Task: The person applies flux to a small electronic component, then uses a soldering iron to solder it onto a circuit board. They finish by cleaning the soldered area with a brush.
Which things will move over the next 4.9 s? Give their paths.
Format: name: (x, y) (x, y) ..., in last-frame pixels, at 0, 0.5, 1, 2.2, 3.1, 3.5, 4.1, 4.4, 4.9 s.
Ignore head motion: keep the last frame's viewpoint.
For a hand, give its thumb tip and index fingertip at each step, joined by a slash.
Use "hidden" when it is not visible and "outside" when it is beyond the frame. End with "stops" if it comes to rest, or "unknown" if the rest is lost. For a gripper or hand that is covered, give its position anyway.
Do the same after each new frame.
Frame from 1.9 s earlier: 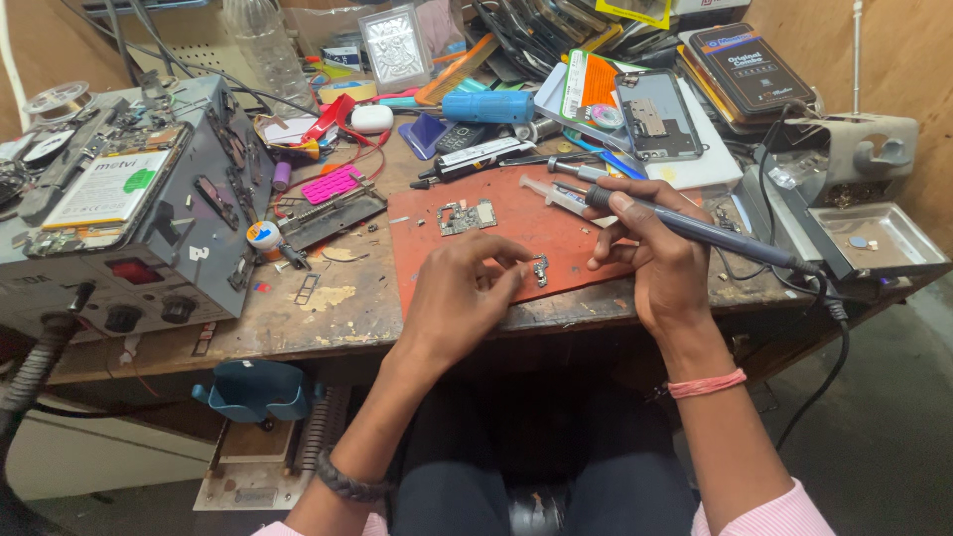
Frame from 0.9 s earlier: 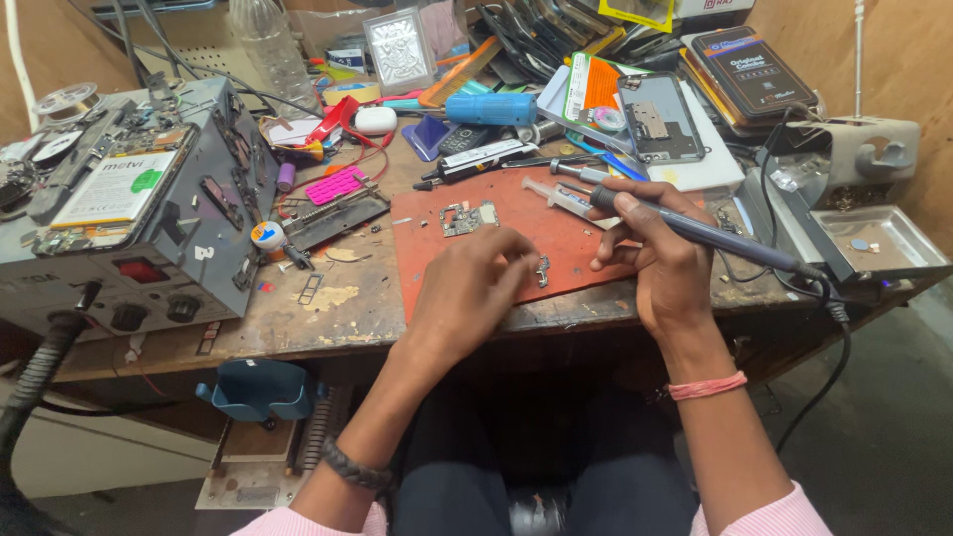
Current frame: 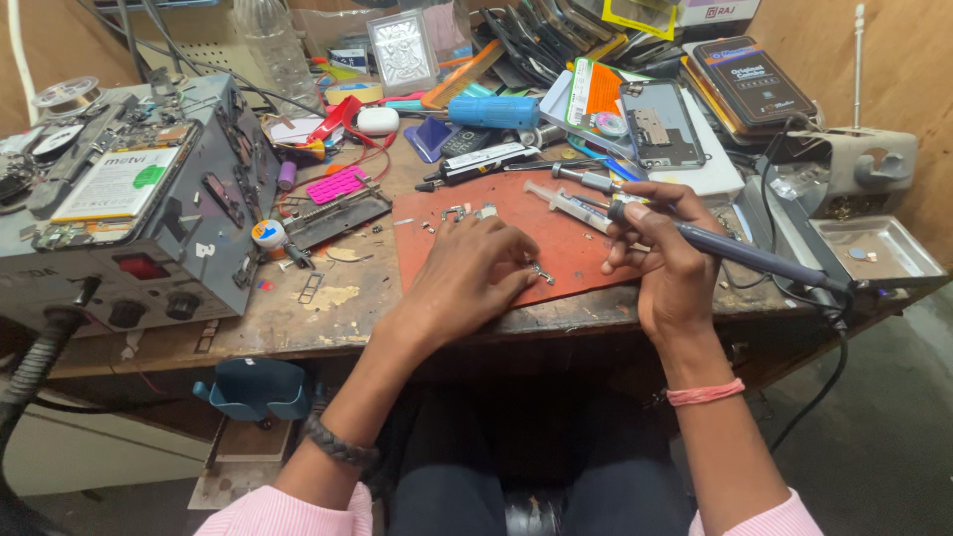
grey-blue soldering iron: (715, 244) (698, 237) (676, 271) (663, 271) stops
left hand: (531, 277)/(527, 257) (536, 278)/(510, 264) stops
right hand: (640, 211)/(631, 192) (618, 214)/(610, 207) (586, 269)/(591, 258) (580, 271)/(584, 263) stops

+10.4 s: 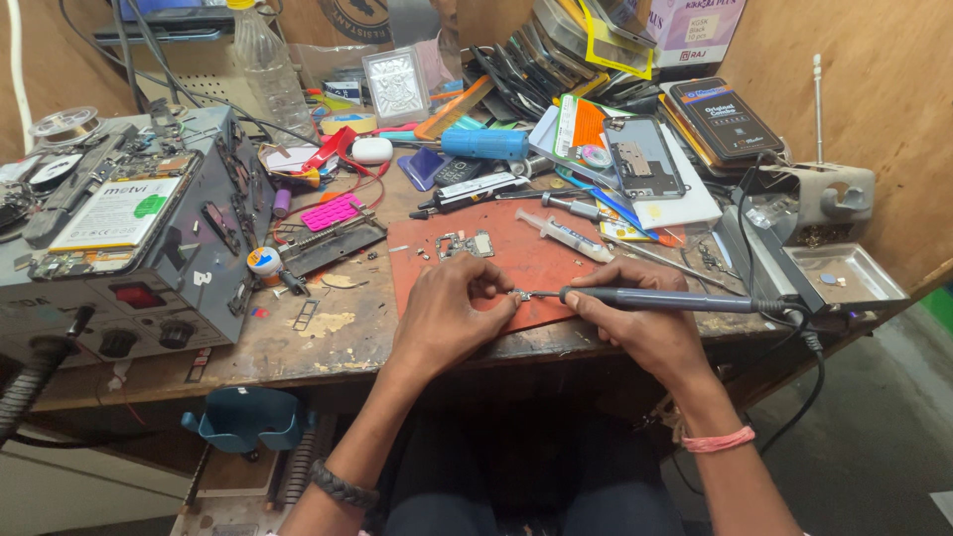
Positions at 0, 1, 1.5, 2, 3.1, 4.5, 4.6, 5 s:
left hand: (516, 298)/(502, 288) (515, 298)/(501, 289) (516, 298)/(502, 289) (517, 299)/(501, 289) (516, 297)/(502, 288) (503, 277)/(496, 271) (498, 274)/(491, 270) (506, 307)/(503, 283)

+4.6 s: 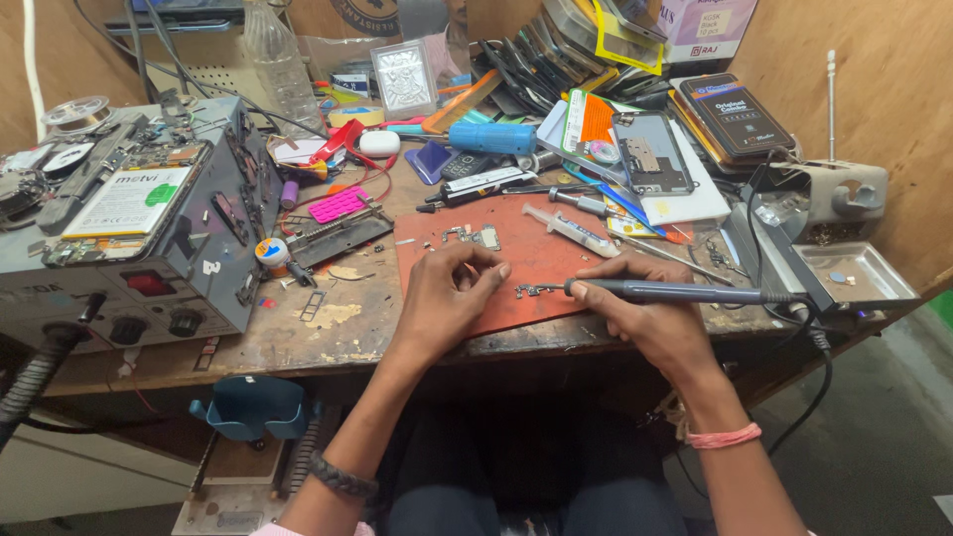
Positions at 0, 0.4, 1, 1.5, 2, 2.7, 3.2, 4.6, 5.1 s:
grey-blue soldering iron: (655, 292) (647, 294) (639, 294) (636, 297) (659, 281) (640, 290) (639, 289) (652, 291) (653, 292)
left hand: (505, 268)/(498, 264) (513, 301)/(510, 277) (509, 296)/(500, 279) (513, 296)/(500, 280) (506, 294)/(501, 281) (504, 294)/(507, 277) (509, 295)/(512, 276) (512, 297)/(510, 289) (512, 297)/(512, 289)

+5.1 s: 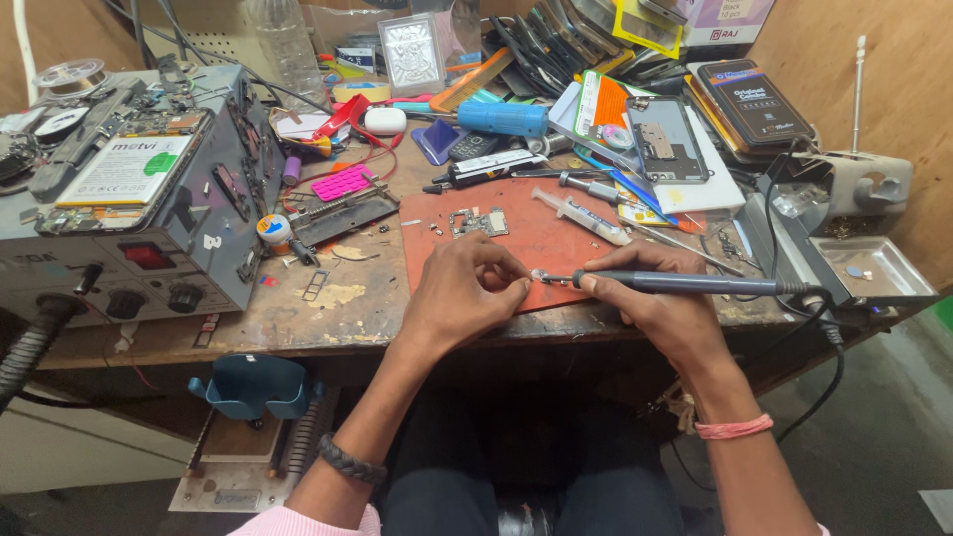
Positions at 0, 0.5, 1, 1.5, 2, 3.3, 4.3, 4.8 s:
grey-blue soldering iron: (667, 283) (670, 282) (671, 282) (691, 275) (697, 271) (699, 273) (690, 277) (665, 285)
small narrow circuit board piece: (549, 278) (549, 279) (549, 277) (548, 277) (544, 268) (551, 287) (535, 293) (530, 285)
left hand: (521, 283)/(521, 275) (522, 283)/(520, 275) (517, 280)/(508, 266) (525, 284)/(527, 259) (530, 280)/(518, 268) (529, 280)/(550, 266) (534, 305)/(533, 273) (512, 302)/(528, 247)
right hand: (585, 283)/(587, 273) (589, 281)/(590, 271) (590, 280)/(591, 272) (610, 263)/(612, 256) (617, 260)/(634, 253) (625, 256)/(628, 251) (608, 266)/(613, 258) (584, 287)/(586, 274)

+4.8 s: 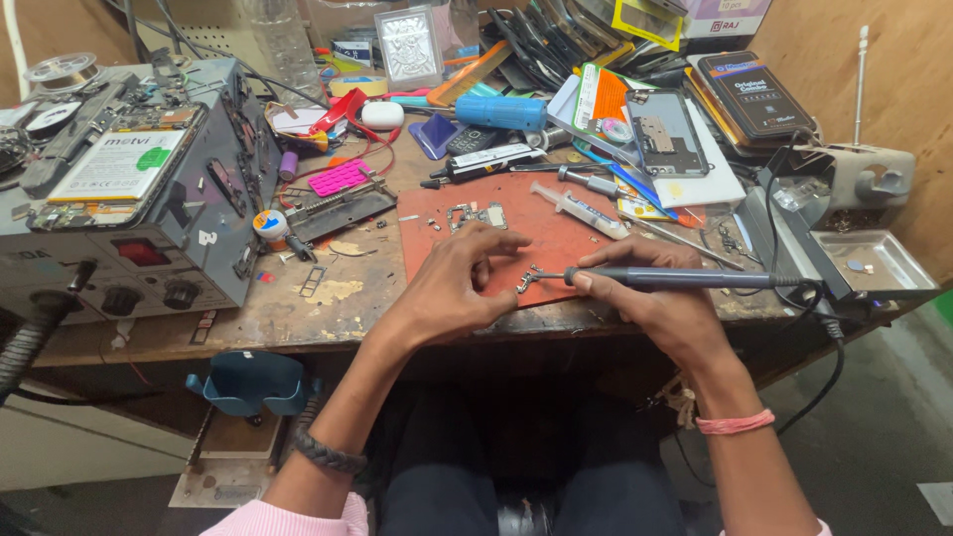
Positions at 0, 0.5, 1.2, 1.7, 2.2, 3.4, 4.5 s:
grey-blue soldering iron: (663, 278) (652, 279) (653, 280) (652, 278) (652, 278) (672, 272) (699, 263)
small narrow circuit board piece: (527, 280) (530, 278) (530, 278) (529, 278) (530, 278) (534, 274) (546, 275)
left hand: (509, 296)/(525, 241) (512, 292)/(529, 256) (514, 294)/(526, 260) (515, 295)/(528, 260) (512, 296)/(526, 262) (507, 289)/(508, 242) (521, 287)/(509, 280)
right hand: (581, 282)/(583, 268) (578, 292)/(577, 276) (576, 293)/(577, 279) (576, 288)/(577, 276) (577, 291)/(577, 276) (593, 277)/(592, 270) (622, 245)/(624, 244)

